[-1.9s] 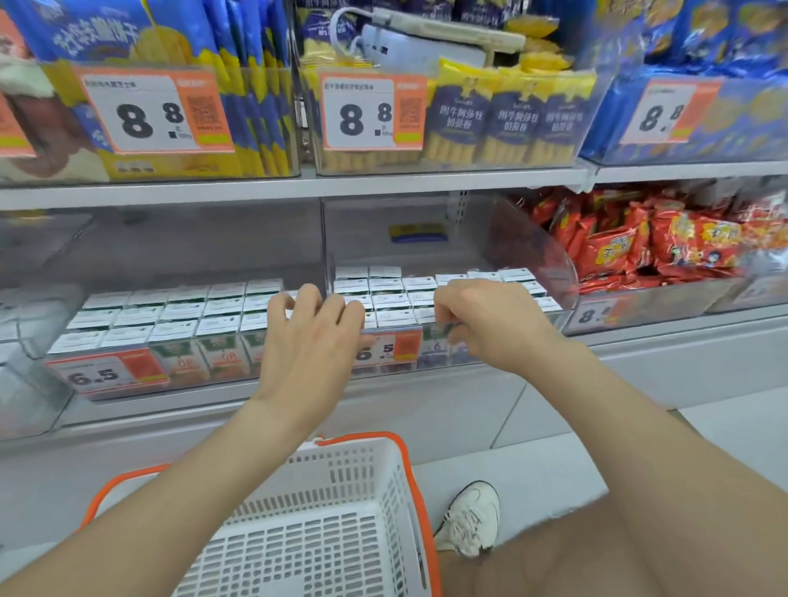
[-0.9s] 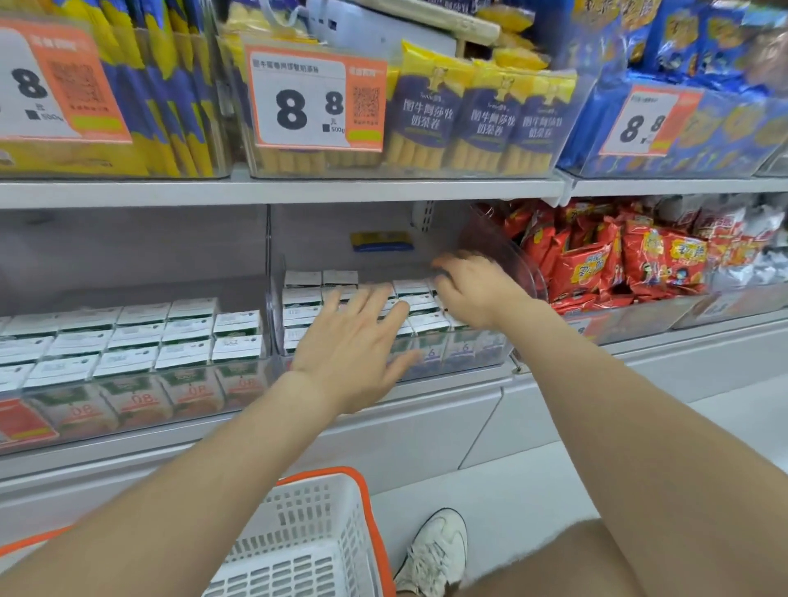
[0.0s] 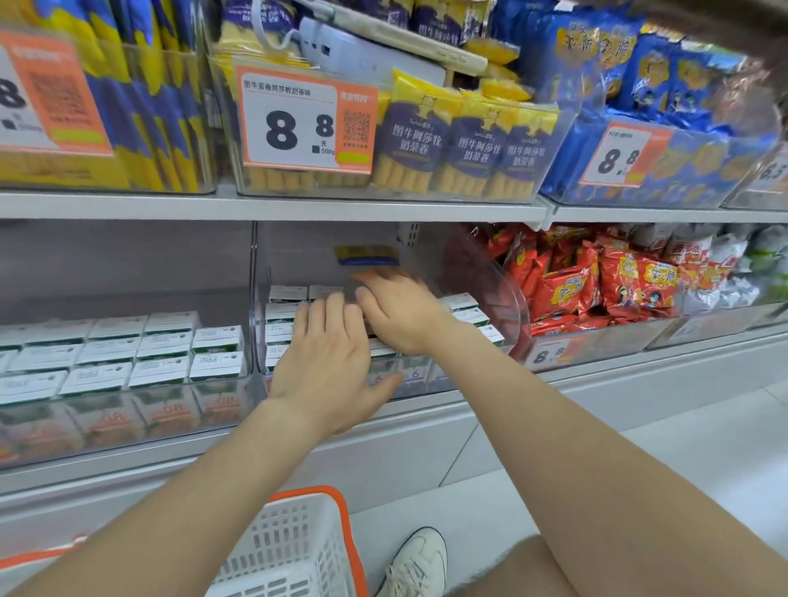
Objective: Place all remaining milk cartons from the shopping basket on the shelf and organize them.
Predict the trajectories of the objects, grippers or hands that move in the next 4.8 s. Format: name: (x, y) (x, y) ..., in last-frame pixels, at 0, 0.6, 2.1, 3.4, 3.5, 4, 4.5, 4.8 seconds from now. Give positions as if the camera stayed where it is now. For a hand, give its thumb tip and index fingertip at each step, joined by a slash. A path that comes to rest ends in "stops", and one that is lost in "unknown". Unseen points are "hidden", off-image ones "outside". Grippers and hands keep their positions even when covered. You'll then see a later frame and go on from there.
left hand: (398, 365)/(345, 330) (373, 371)/(323, 298) (340, 379)/(263, 266) (376, 377)/(359, 331) (373, 375)/(359, 330) (362, 376)/(329, 328) (309, 383)/(259, 326) (310, 381)/(264, 310)
right hand: (361, 293)/(357, 285) (337, 319)/(348, 286) (267, 330)/(268, 290) (397, 299)/(402, 293) (398, 301)/(413, 321) (360, 306)/(367, 275) (282, 298)/(302, 311) (273, 311)/(282, 284)

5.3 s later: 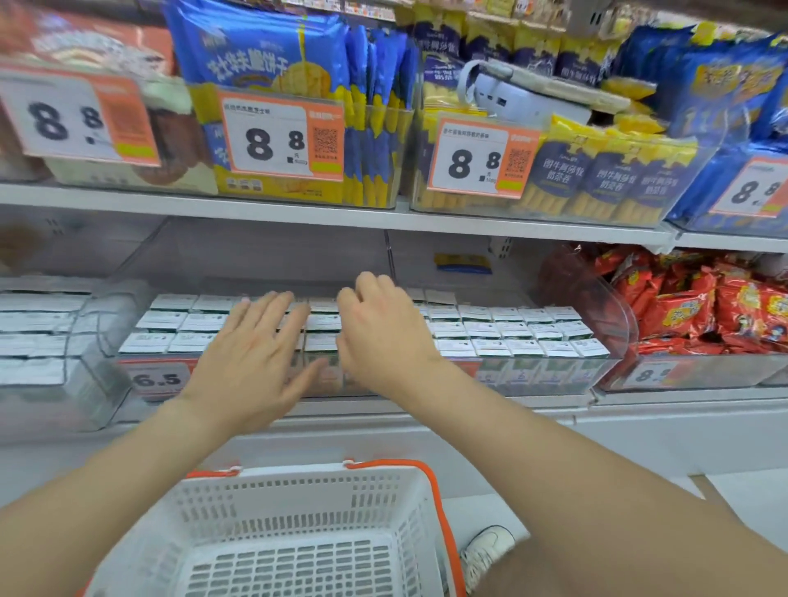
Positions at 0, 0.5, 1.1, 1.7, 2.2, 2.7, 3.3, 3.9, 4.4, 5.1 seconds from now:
left hand: (321, 360)/(297, 318) (284, 367)/(268, 312) (247, 384)/(193, 305) (223, 388)/(171, 313) (208, 315)/(213, 299) (257, 332)/(235, 299) (263, 309)/(234, 295) (208, 357)/(211, 340) outside/(10, 301) outside
right hand: (349, 336)/(354, 317) (269, 332)/(302, 300) (231, 331)/(220, 296) (201, 312)/(224, 320) (226, 361)/(250, 300) (233, 367)/(269, 297) (230, 367)/(272, 300) (215, 359)/(257, 303) outside/(21, 367) (42, 397)/(17, 382)

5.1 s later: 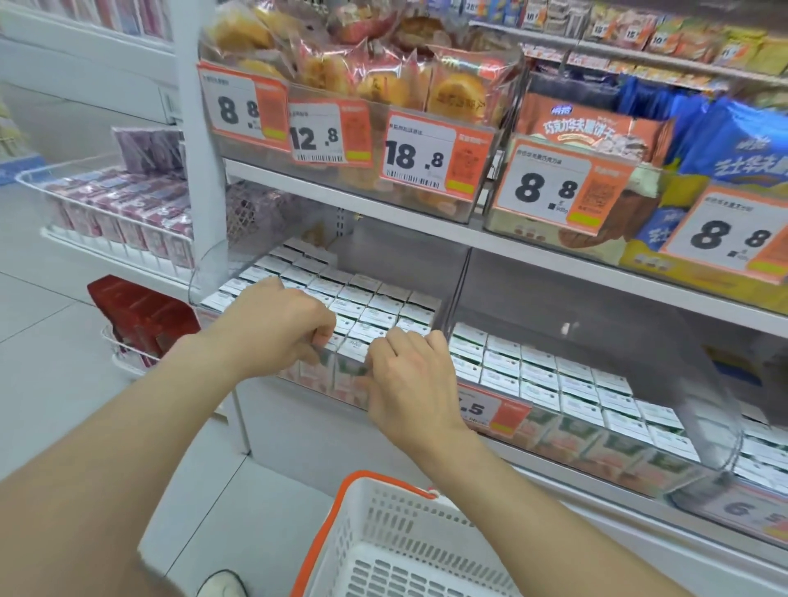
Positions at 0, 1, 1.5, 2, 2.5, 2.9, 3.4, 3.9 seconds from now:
left hand: (320, 353)/(313, 336) (359, 354)/(340, 271) (362, 348)/(342, 269) (339, 348)/(311, 261) (335, 341)/(300, 257) (323, 330)/(279, 259) (321, 320)/(268, 256) (324, 319)/(262, 250)
right hand: (387, 389)/(384, 374) (385, 268)/(408, 262) (368, 275)/(398, 291) (322, 263)/(350, 246) (312, 265)/(331, 257) (316, 249)/(338, 245) (285, 235)/(314, 232) (274, 239)/(305, 234)

